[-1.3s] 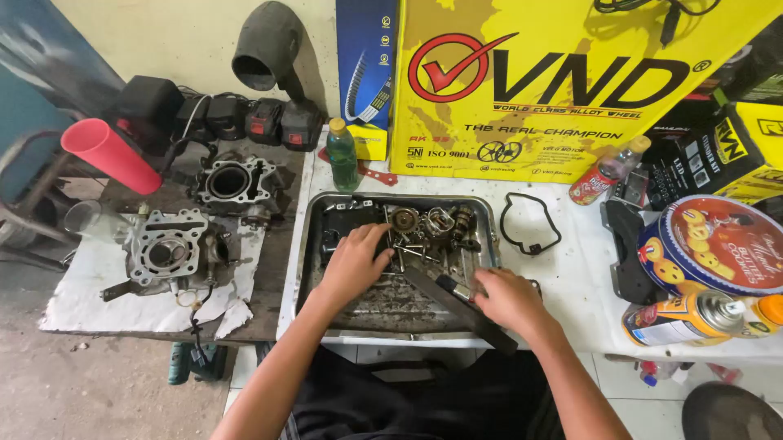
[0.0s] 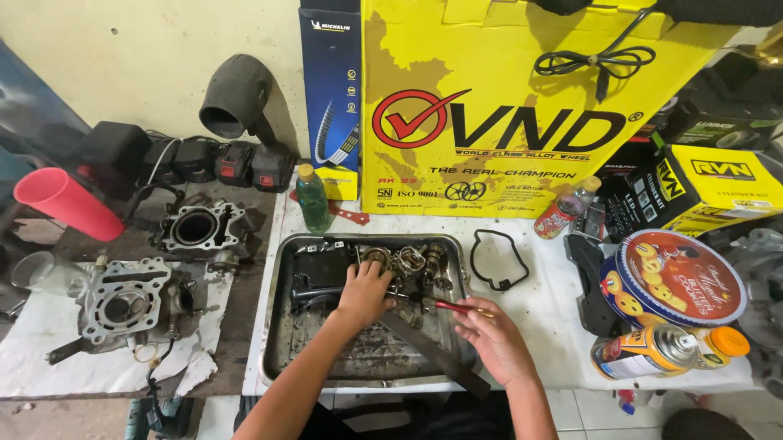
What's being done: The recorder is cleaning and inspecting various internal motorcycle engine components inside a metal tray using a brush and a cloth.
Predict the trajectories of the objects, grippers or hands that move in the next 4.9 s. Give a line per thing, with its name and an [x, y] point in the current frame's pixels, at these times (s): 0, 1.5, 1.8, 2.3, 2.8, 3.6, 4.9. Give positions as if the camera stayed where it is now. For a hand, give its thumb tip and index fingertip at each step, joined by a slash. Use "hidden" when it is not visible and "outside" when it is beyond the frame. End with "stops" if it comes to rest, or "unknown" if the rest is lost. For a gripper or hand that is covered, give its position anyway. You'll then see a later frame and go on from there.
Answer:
black engine valve cover: [321, 274] [316, 283] [322, 297] [324, 330] [315, 340] [298, 312] [309, 309]
red-handled paintbrush: [450, 307] [440, 315] [451, 313] [454, 315] [448, 311] [437, 313] [434, 316]
left hand: [390, 302]/[386, 276] [262, 276]/[310, 269] [271, 292]/[322, 283] [329, 369]/[328, 298] [318, 365]/[334, 307] [282, 315]/[273, 317] [311, 247]/[313, 238]
right hand: [473, 314]/[466, 300] [449, 326]/[447, 313] [456, 325]/[459, 313] [458, 327]/[463, 315] [455, 324]/[457, 313] [445, 325]/[447, 310] [441, 329]/[442, 318]

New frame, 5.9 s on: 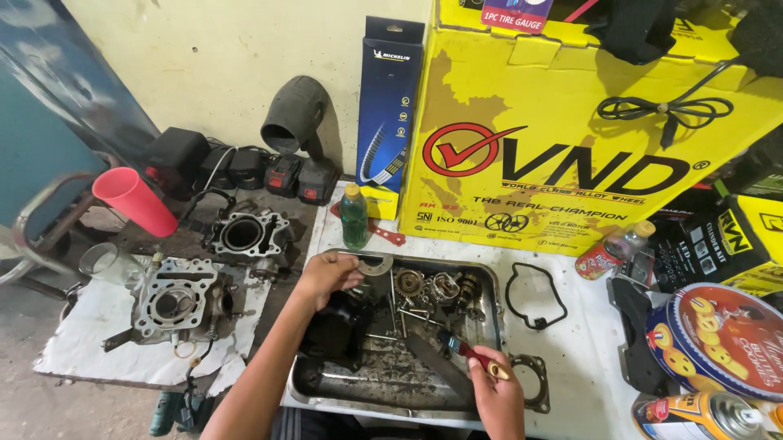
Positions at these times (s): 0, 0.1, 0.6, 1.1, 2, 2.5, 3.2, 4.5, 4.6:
red-handled paintbrush: [465, 351] [466, 350] [468, 354] [470, 353] [473, 359] [474, 353] [474, 335] stops
curved silver metal plate: [376, 268] [378, 266] [378, 272] [379, 278] [379, 278] [383, 280] [405, 295] [412, 302] [412, 302]
left hand: [353, 262]/[355, 264] [355, 262]/[357, 264] [359, 267]/[359, 267] [370, 275]/[364, 270] [371, 279]/[366, 275] [372, 282]/[369, 267] [376, 286]/[375, 277] [402, 314]/[403, 310] [402, 311]/[402, 307]
right hand: [473, 366]/[474, 353] [472, 366]/[474, 352] [475, 370]/[477, 357] [476, 368]/[478, 354] [483, 377]/[481, 365] [476, 366]/[478, 350] [466, 341]/[469, 330] stops

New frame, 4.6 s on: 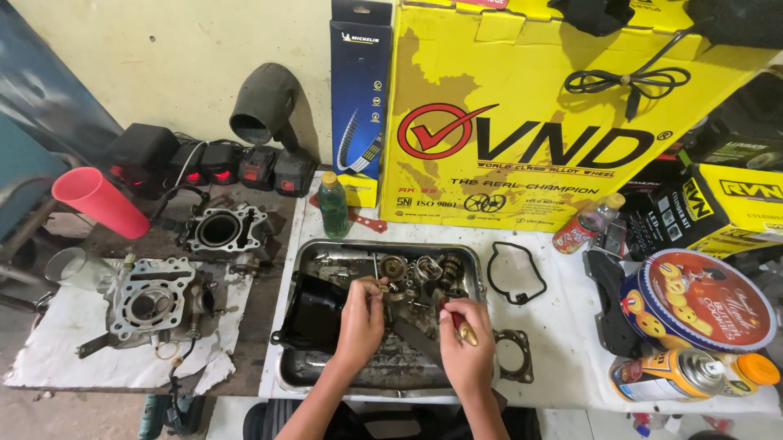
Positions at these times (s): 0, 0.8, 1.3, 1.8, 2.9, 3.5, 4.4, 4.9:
red-handled paintbrush: [453, 315] [445, 318] [440, 313] [445, 318] [441, 333] [450, 328] stops
long flat metal file: [432, 351] [432, 351] [432, 351] [432, 351] [432, 351] [438, 360] [405, 320] [388, 330]
curved silver metal plate: [385, 287] [412, 318] [416, 316] [412, 317] [383, 306] [377, 313] [384, 313] [374, 315]
left hand: [379, 298]/[378, 293] [404, 324]/[406, 301] [405, 317]/[405, 310] [380, 295]/[381, 293] [369, 308]/[378, 303] [369, 322]/[374, 315] [385, 332]/[379, 317] [372, 324]/[376, 322]
right hand: [443, 316]/[447, 308] [434, 328]/[430, 309] [432, 328]/[426, 311] [437, 328]/[432, 311] [428, 361]/[429, 339] [465, 372]/[471, 362] [412, 371]/[421, 343] [391, 381]/[405, 349]

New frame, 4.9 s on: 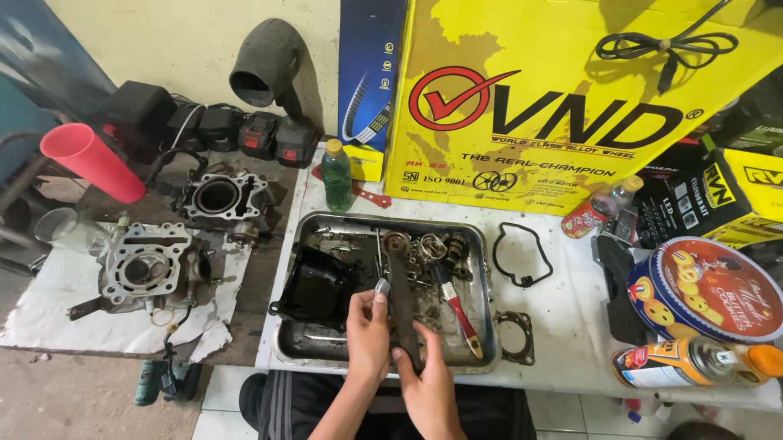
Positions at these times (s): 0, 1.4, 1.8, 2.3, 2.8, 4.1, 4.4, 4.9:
long flat metal file: [401, 306] [418, 289] [409, 290] [408, 293] [413, 291] [415, 289] [413, 290] [430, 299]
curved silver metal plate: [383, 290] [384, 278] [394, 279] [391, 277] [395, 277] [400, 277] [401, 276] [383, 269]
left hand: [380, 298]/[384, 297] [379, 287]/[375, 284] [390, 290]/[389, 286] [387, 288]/[385, 284] [390, 290]/[388, 285] [396, 290]/[394, 283] [394, 289]/[393, 282] [379, 279]/[376, 274]
right hand: [398, 356]/[413, 325] [408, 327]/[423, 302] [405, 338]/[416, 307] [405, 338]/[416, 309] [405, 331]/[417, 304] [408, 329]/[419, 303] [407, 333]/[419, 305] [420, 344]/[436, 317]

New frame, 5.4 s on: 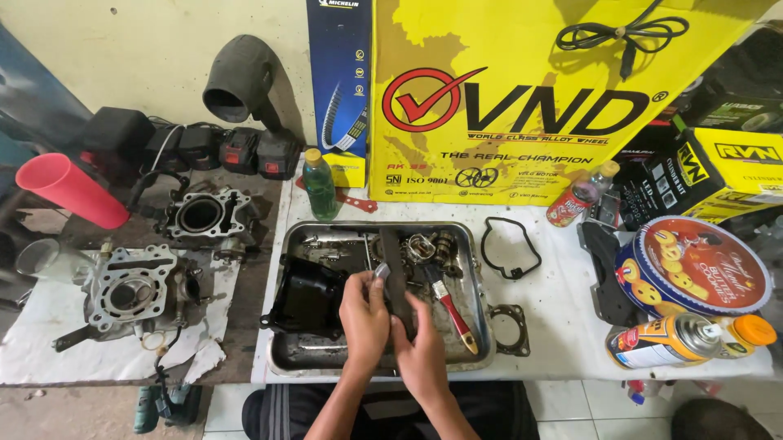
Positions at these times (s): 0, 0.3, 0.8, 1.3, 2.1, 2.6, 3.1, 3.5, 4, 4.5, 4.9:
long flat metal file: [394, 279] [422, 281] [398, 294] [401, 283] [402, 290] [401, 294] [403, 290] [406, 287] [399, 304] [404, 295] [409, 289]
left hand: [377, 285]/[374, 280] [376, 281]/[374, 279] [368, 270]/[366, 268] [383, 284]/[382, 279] [378, 287]/[376, 282] [374, 285]/[370, 279] [376, 286]/[373, 281] [380, 286]/[377, 280] [376, 281]/[372, 275] [379, 286]/[377, 279] [373, 283]/[369, 277]
right hand: [393, 324]/[403, 295] [417, 323]/[430, 299] [395, 345]/[409, 317] [398, 325]/[408, 297] [397, 329]/[407, 306] [397, 330]/[411, 306] [401, 331]/[413, 307] [403, 326]/[415, 303] [395, 342]/[406, 316] [398, 332]/[408, 308] [404, 322]/[416, 301]

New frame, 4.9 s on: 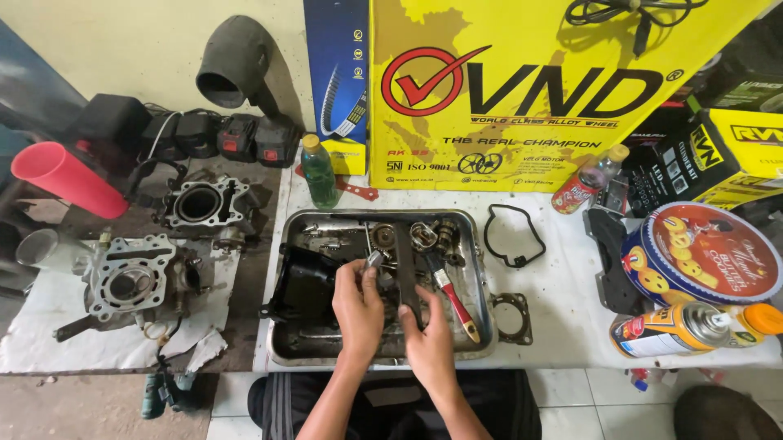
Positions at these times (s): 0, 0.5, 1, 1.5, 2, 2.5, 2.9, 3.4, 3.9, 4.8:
long flat metal file: [406, 279] [412, 279] [408, 277] [429, 266] [435, 257] [438, 256] [439, 257] [444, 249] [431, 259] [428, 263]
curved silver metal plate: [374, 262] [369, 268] [372, 265] [390, 281] [392, 283] [392, 281] [389, 280] [401, 286] [397, 279] [400, 277]
left hand: [370, 273]/[366, 266] [362, 271]/[361, 267] [364, 269]/[366, 259] [372, 272]/[382, 269] [376, 273]/[386, 271] [379, 276]/[387, 280] [372, 277]/[383, 281] [383, 282]/[391, 286] [377, 277]/[383, 285] [387, 279]/[384, 277]
right hand: [402, 312]/[414, 290] [407, 325]/[419, 298] [407, 327]/[417, 299] [418, 310]/[436, 283] [418, 301]/[437, 267] [421, 305]/[435, 268] [419, 298]/[441, 266] [420, 293]/[446, 258] [420, 299]/[432, 274] [428, 297]/[427, 276]

